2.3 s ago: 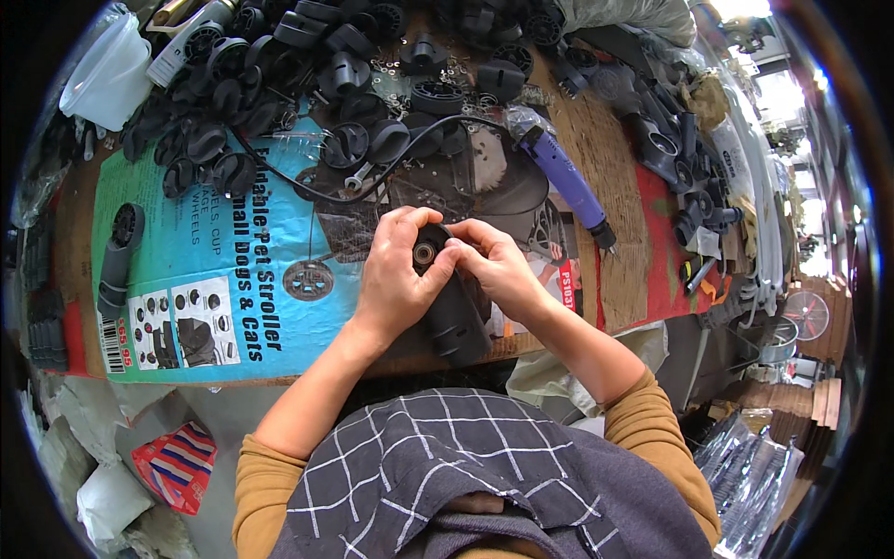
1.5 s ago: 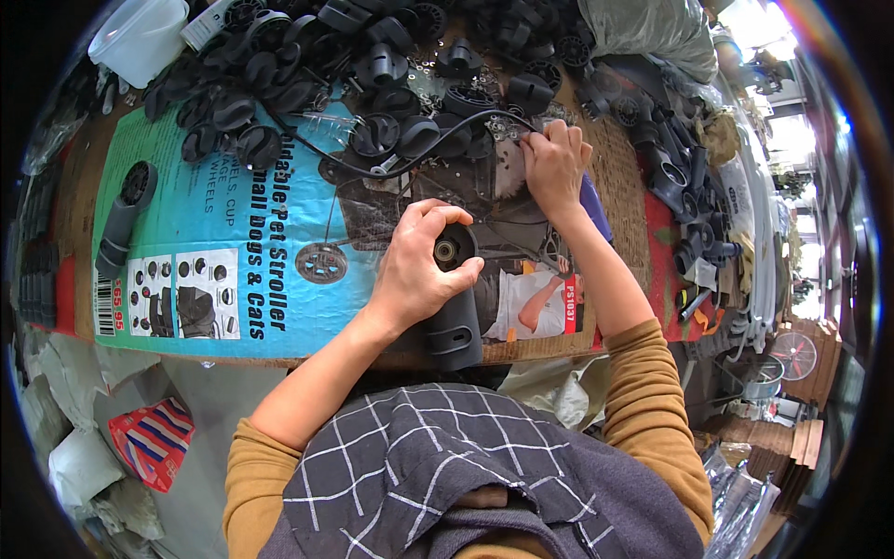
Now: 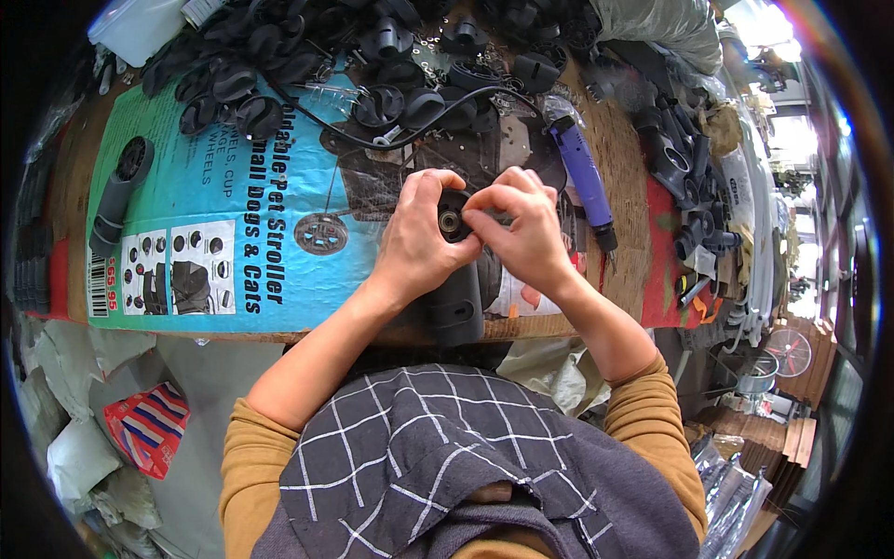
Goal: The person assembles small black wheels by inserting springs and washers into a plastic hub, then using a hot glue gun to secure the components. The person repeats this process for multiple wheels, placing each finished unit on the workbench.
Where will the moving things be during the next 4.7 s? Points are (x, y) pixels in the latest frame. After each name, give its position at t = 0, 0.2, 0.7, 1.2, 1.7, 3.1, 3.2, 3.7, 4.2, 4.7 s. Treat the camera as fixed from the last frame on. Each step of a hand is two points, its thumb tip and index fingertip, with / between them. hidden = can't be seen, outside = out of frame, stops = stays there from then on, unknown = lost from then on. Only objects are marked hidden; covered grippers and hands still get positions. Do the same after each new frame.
purple electric screwdriver: (584, 176) (584, 176) (584, 176) (584, 176) (579, 160) (659, 243) (653, 245) (626, 235) (601, 220) (637, 151)
left hand: (476, 233)/(455, 181) (474, 234)/(455, 183) (474, 235)/(449, 190) (473, 233)/(459, 202) (473, 231)/(464, 222) (474, 233)/(464, 216) (470, 232)/(459, 215) (469, 228)/(462, 195) (459, 228)/(467, 189) (471, 220)/(464, 188)
right hand: (474, 212)/(476, 210) (460, 218)/(461, 216) (610, 148)/(614, 155) (516, 183)/(514, 180) (569, 183)/(595, 154) (696, 285)/(622, 155) (700, 295)/(620, 151) (632, 275)/(579, 137) (607, 309)/(565, 139) (612, 139)/(633, 136)

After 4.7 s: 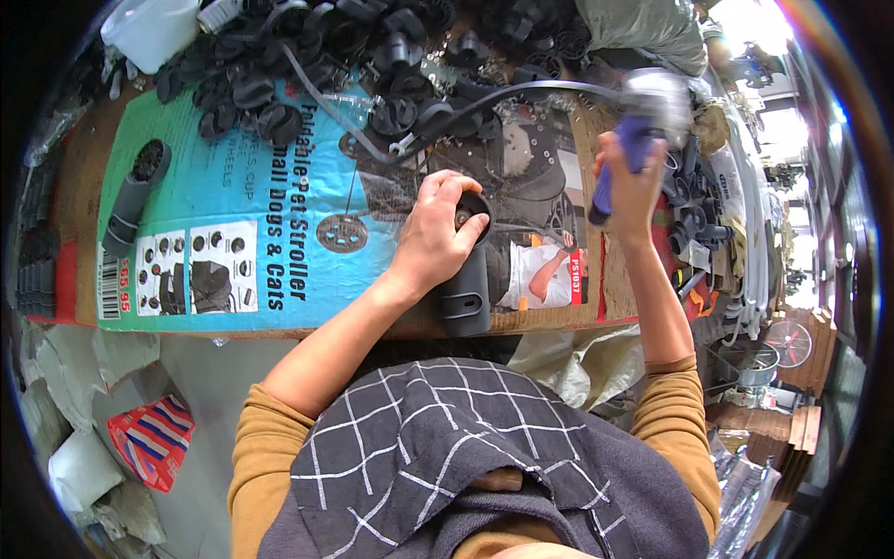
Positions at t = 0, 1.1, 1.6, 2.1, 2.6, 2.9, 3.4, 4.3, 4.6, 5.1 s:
purple electric screwdriver: (629, 151) (598, 190) stops
black plastic tube housing with round hub: (134, 196) (155, 171) (466, 257) (473, 265) (474, 266) (476, 267) (480, 267) (483, 270) (482, 270) (492, 278)
black plastic hub cap with socket: (468, 50) (468, 50) (468, 50) (468, 50) (468, 50) (466, 53) (477, 167) (476, 211) (473, 218) (484, 226)
left hand: (480, 220)/(472, 190) (168, 202)/(140, 161) (478, 261)/(430, 184) (473, 252)/(445, 191) (475, 258)/(446, 196) (478, 250)/(444, 192) (488, 202)/(470, 154) (472, 242)/(444, 196) (464, 242)/(447, 207) (496, 198)/(471, 222)
right hand: (605, 141)/(624, 137) (576, 113)/(575, 112) (510, 106)/(514, 102) (484, 222)/(480, 201) (481, 73)/(494, 67) (458, 49)/(481, 53) (496, 198)/(491, 150) (490, 228)/(482, 201) (485, 238)/(477, 207) (488, 239)/(489, 210)

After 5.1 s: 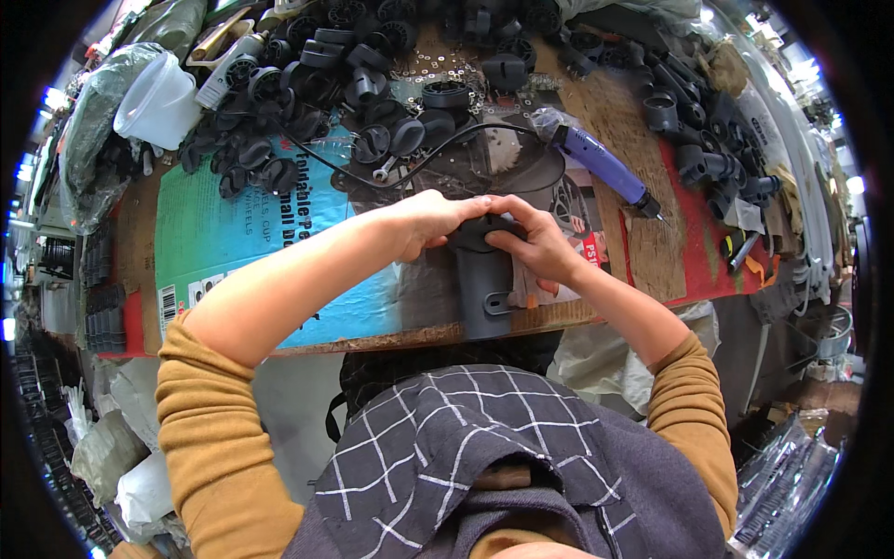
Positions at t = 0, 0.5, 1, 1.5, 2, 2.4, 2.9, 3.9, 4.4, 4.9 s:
black plastic tube housing with round hub: (485, 279) (513, 292) (508, 248) (475, 273) (466, 268) (467, 268) (465, 278) (473, 273) (474, 269) (471, 279)
black plastic hub cap with socket: (482, 228) (504, 235) hidden hidden hidden hidden hidden hidden hidden hidden
left hand: (488, 198)/(473, 226) (523, 264)/(499, 227) (475, 242)/(440, 191) (492, 229)/(468, 192) (494, 234)/(472, 193) (494, 232)/(473, 193) (489, 231)/(475, 190) (490, 231)/(471, 197) (485, 234)/(460, 198) (468, 227)/(451, 229)
right hand: (488, 240)/(484, 212) (506, 298)/(498, 238) (489, 234)/(491, 215) (486, 212)/(483, 213) (531, 132)/(533, 134) (528, 152)/(533, 151) (476, 219)/(481, 216) (604, 106)/(609, 110) (549, 119)/(549, 119) (547, 179)/(568, 166)

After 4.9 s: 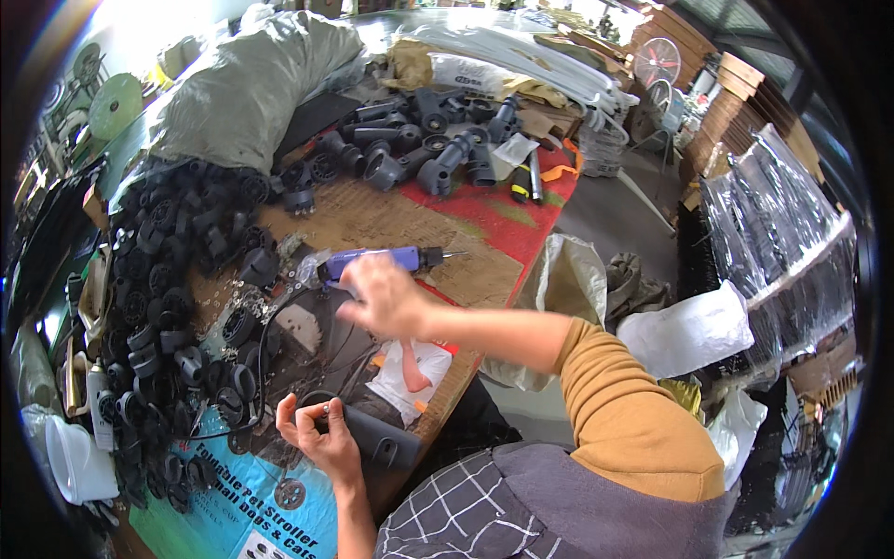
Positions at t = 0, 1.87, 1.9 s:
purple electric screwdriver: (374, 261) (359, 317) (360, 322)
right hand: (348, 318)/(352, 294) (326, 381)/(279, 317) (326, 385)/(278, 321)

